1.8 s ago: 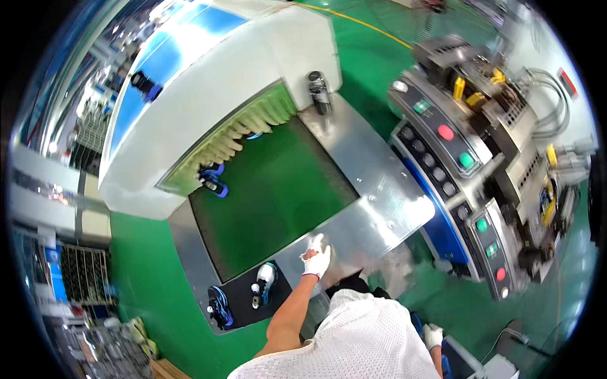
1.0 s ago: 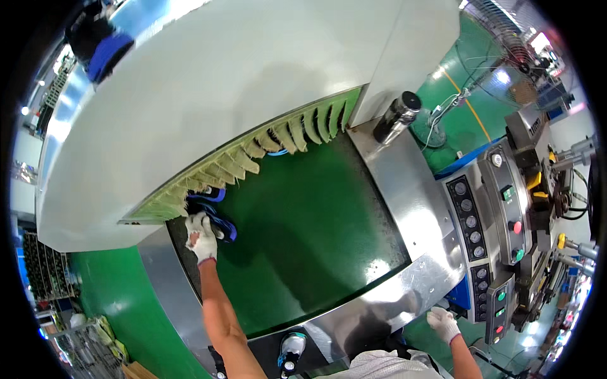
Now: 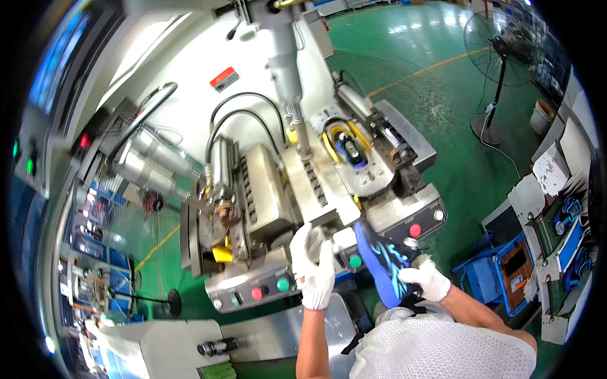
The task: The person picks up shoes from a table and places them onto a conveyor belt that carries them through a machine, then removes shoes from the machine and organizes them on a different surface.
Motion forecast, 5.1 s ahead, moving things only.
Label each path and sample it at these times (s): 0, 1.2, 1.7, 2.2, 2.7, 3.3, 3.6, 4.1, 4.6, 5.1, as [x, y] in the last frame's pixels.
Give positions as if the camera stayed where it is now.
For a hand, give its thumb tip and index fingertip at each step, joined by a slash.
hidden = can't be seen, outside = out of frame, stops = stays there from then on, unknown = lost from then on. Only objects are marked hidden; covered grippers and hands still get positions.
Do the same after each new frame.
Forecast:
black and blue sneaker: [384, 263] [350, 138] [333, 152] hidden hidden hidden [323, 122] [323, 122] [323, 122] hidden
black and blue sneaker: [348, 149] [328, 267] [316, 335] stops
black and blue sneaker: outside outside outside outside outside outside [290, 365] [301, 266] [310, 226] [230, 232]
black and blue sneaker: hidden hidden [230, 213] [230, 213] [230, 213] [230, 213] [230, 213] [230, 213] [240, 212] [237, 298]
left hand: [331, 242]/[310, 224] [324, 290]/[308, 274] [330, 331]/[315, 332] [289, 365]/[280, 364] outside outside [304, 367]/[295, 353] [224, 241]/[213, 233] [239, 209]/[227, 209] [241, 308]/[226, 307]
right hand: [401, 276]/[394, 265] [344, 145]/[354, 142] [345, 150]/[348, 136] [373, 263]/[360, 234] [412, 295]/[417, 269] [338, 350]/[327, 329] [312, 364]/[289, 346] [328, 270]/[316, 269] [334, 235]/[329, 232] [236, 228]/[241, 225]

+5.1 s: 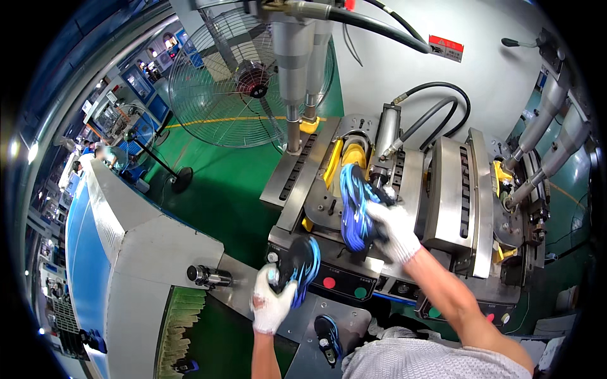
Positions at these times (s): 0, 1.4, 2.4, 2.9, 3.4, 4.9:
black and blue sneaker: [360, 207] [332, 193] hidden hidden hidden hidden
black and blue sneaker: [299, 270] [295, 353] [326, 342] stops
black and blue sneaker: [186, 366] [186, 366] [190, 367] [224, 376] [333, 377] [487, 322]
left hand: [295, 284]/[277, 269] [311, 356]/[296, 357] [192, 368]/[181, 368] [228, 378]/[222, 376] [347, 373]/[343, 361] [423, 320]/[428, 306]
right hand: [368, 206]/[370, 205] [338, 229]/[336, 199] [442, 333]/[444, 316] [350, 367]/[356, 348] [340, 376]/[351, 357] [467, 336]/[467, 322]

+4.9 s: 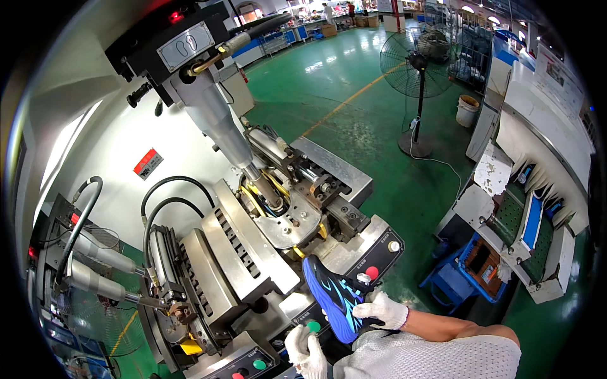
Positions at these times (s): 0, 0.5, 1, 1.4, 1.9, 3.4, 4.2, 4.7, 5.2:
black and blue sneaker: hidden [279, 214] [279, 214] [273, 221] [281, 278] outside stops
black and blue sneaker: [337, 298] [351, 277] [377, 251] [387, 248] [302, 227] hidden hidden [250, 198] [250, 198]
black and blue sneaker: outside outside outside outside outside outside outside outside [261, 350]
left hand: [310, 338]/[298, 328] [287, 300]/[273, 286] [281, 227]/[264, 227] [283, 216]/[266, 219] [281, 296]/[263, 285] outside outside outside [193, 359]/[180, 350]
right hand: [350, 312]/[341, 303] [367, 293]/[357, 289] [381, 280]/[371, 271] [399, 285]/[394, 269] [311, 231]/[310, 226] [329, 353]/[311, 336] outside/[308, 369] outside [288, 349]/[268, 342]

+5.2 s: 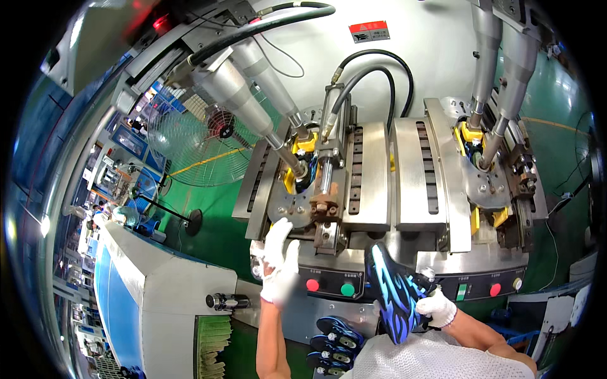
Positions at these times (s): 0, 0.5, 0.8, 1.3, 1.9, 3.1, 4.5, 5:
black and blue sneaker: [327, 362] [327, 362] [327, 362] [327, 362] [327, 362] [327, 362] outside hidden
black and blue sneaker: [303, 166] [303, 166] [317, 168] [292, 175] [274, 359] outside outside hidden
black and blue sneaker: [396, 292] [397, 264] [403, 271] [397, 262] [330, 173] [312, 183] hidden hidden
left hand: [295, 243]/[289, 226] [312, 201]/[312, 186] [321, 185]/[306, 166] [301, 180]/[284, 166] [289, 368]/[273, 366] [342, 377]/outside outside/[500, 362] unknown
right hand: [414, 307]/[392, 282] [410, 286]/[397, 266] [412, 298]/[404, 278] [408, 283]/[407, 272] [328, 169]/[331, 159] [372, 277]/[359, 259] unknown

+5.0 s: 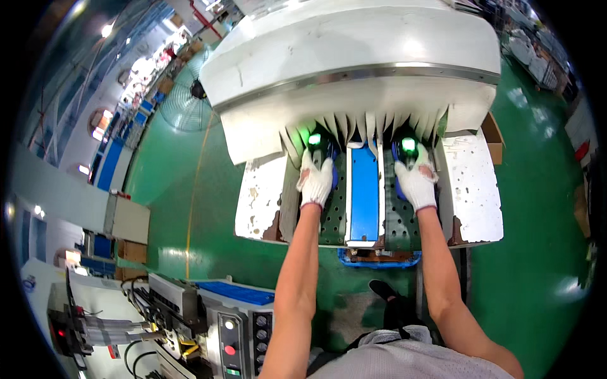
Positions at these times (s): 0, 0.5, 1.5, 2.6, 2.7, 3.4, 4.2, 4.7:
black and blue sneaker: [408, 163] [392, 153] [392, 153] [392, 153] [392, 153] hidden hidden hidden
black and blue sneaker: [321, 159] [304, 155] [304, 155] [304, 155] [304, 155] hidden hidden hidden
black and blue sneaker: hidden hidden hidden [177, 326] [177, 326] [183, 320] outside outside
black and blue sneaker: outside outside outside outside [220, 367] [206, 330] [181, 300] [157, 324]
left hand: [331, 163]/[307, 152] [315, 354]/[315, 351] outside outside [204, 367]/[191, 366] [178, 320]/[180, 325] outside outside
right hand: [400, 166]/[422, 148] [332, 302]/[324, 293] [310, 338]/[308, 331] [251, 377]/[250, 371] [245, 360]/[243, 355] [237, 329]/[238, 322] [188, 302]/[193, 293] [224, 362]/[206, 357]

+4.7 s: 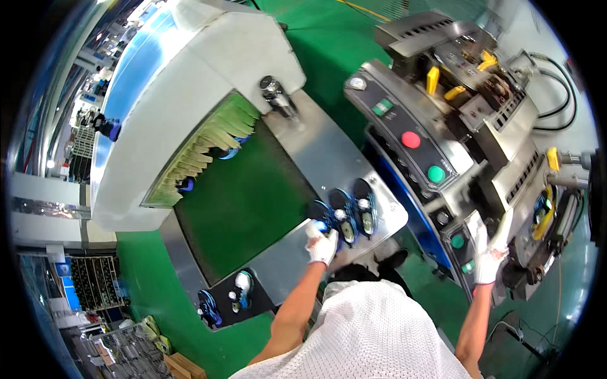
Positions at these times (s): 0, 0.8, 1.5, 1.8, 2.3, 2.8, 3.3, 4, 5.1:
black and blue sneaker: hidden hidden hidden [488, 72] [488, 72] [467, 75] [457, 66] [294, 228] [284, 234]
black and blue sneaker: [225, 152] [235, 152] [312, 241] [358, 228] [522, 229] [510, 229] [501, 163] [465, 87] [456, 70]
left hand: [335, 232]/[313, 221] [242, 151]/[235, 146] [307, 249]/[310, 234] [376, 205]/[390, 173] [455, 92]/[460, 81] [459, 86]/[460, 68] [434, 81]/[425, 51] [298, 243]/[282, 239] [294, 243]/[284, 244]
right hand: [487, 226]/[509, 212] [413, 313]/[435, 305] [316, 253]/[323, 226] [366, 245]/[368, 227] [512, 256]/[499, 218] [505, 253]/[493, 227] [488, 192]/[485, 185] [462, 84]/[465, 84] [330, 241]/[331, 212]

